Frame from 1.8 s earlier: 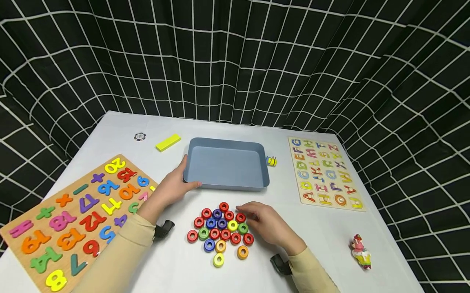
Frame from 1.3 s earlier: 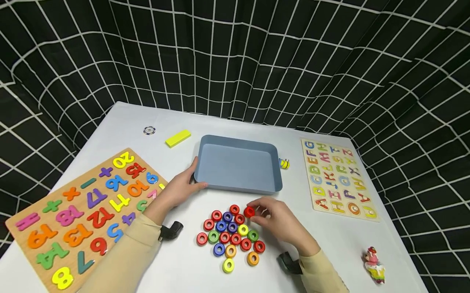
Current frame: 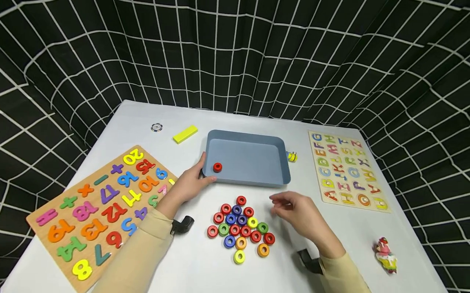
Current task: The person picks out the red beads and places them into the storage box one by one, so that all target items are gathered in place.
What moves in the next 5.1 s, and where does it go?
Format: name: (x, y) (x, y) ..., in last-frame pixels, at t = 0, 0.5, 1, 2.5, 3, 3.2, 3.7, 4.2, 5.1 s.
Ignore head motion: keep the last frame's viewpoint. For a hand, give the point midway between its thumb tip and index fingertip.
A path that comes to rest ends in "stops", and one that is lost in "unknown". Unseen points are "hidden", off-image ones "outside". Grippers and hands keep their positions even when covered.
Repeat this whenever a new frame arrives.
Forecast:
red ring bead: (269, 238) (269, 237) (276, 192) (228, 171) stops
red ring bead: (256, 236) (256, 236) (256, 236) (256, 236) (256, 236) (261, 218) (240, 171) stops
right hand: (274, 204) (273, 239) (279, 195) (264, 237) (258, 237) (261, 219) (243, 173) (251, 170) (253, 234)

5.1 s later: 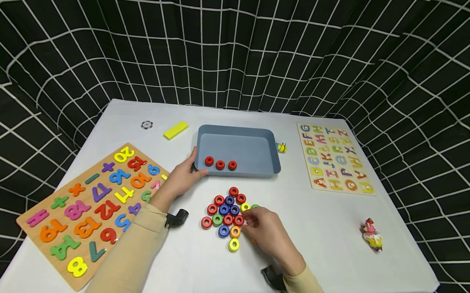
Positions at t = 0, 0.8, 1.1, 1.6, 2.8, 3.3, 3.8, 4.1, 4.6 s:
red ring bead: (239, 220) (250, 195) (247, 163) (243, 166) stops
red ring bead: (228, 220) (228, 220) (228, 220) (228, 220) (228, 220) (227, 219) (242, 198) (256, 163) (240, 155)
right hand: (246, 223) (253, 197) (252, 165) (252, 162) (231, 220) (230, 222) (246, 199) (259, 164) (246, 154)

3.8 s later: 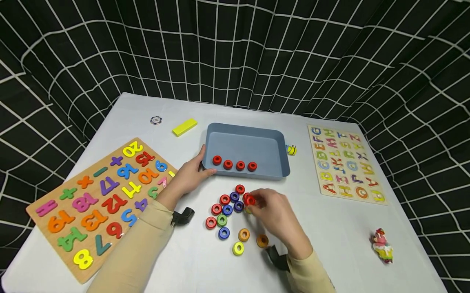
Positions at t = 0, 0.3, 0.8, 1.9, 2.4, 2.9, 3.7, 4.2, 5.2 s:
red ring bead: (250, 200) (265, 165) (249, 155) (246, 157) stops
red ring bead: (248, 198) (248, 198) (248, 198) (248, 198) (246, 197) (255, 185) (259, 159) stops
right hand: (253, 202) (268, 166) (255, 154) (259, 192) (251, 198) (257, 186) (264, 157) (262, 162) (244, 186)

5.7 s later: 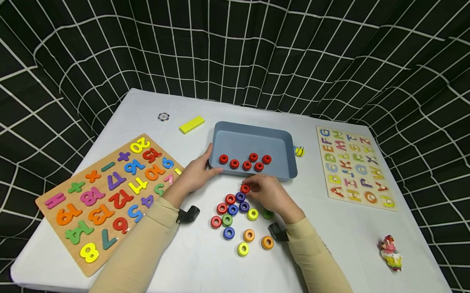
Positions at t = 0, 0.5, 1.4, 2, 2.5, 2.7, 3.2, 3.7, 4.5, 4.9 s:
red ring bead: (245, 188) (249, 163) (235, 152) stops
red ring bead: (230, 199) (230, 199) (230, 199) (230, 199) (229, 198) (228, 196) (226, 193) (274, 165) (273, 170) (273, 172)
right hand: (249, 190) (253, 165) (245, 156) (236, 195) (233, 199) (233, 197) (233, 193) (280, 165) (256, 174) (230, 204)

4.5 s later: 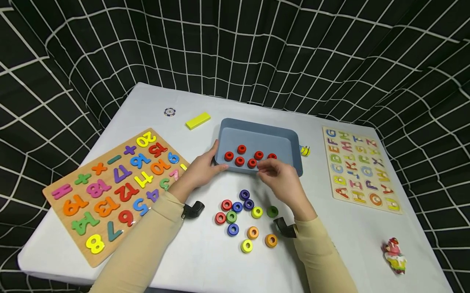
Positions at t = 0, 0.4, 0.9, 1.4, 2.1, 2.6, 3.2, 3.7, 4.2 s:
red ring bead: (226, 205) (226, 205) (224, 204) (261, 154) (261, 148) (261, 148) (261, 148) (261, 148) hidden
red ring bead: (220, 217) (220, 217) (220, 217) (220, 217) (220, 217) (220, 217) (218, 218) (251, 161) (249, 145)
right hand: (261, 172) (235, 201) (229, 206) (262, 157) (272, 145) (242, 193) (222, 220) (252, 165) (254, 142)

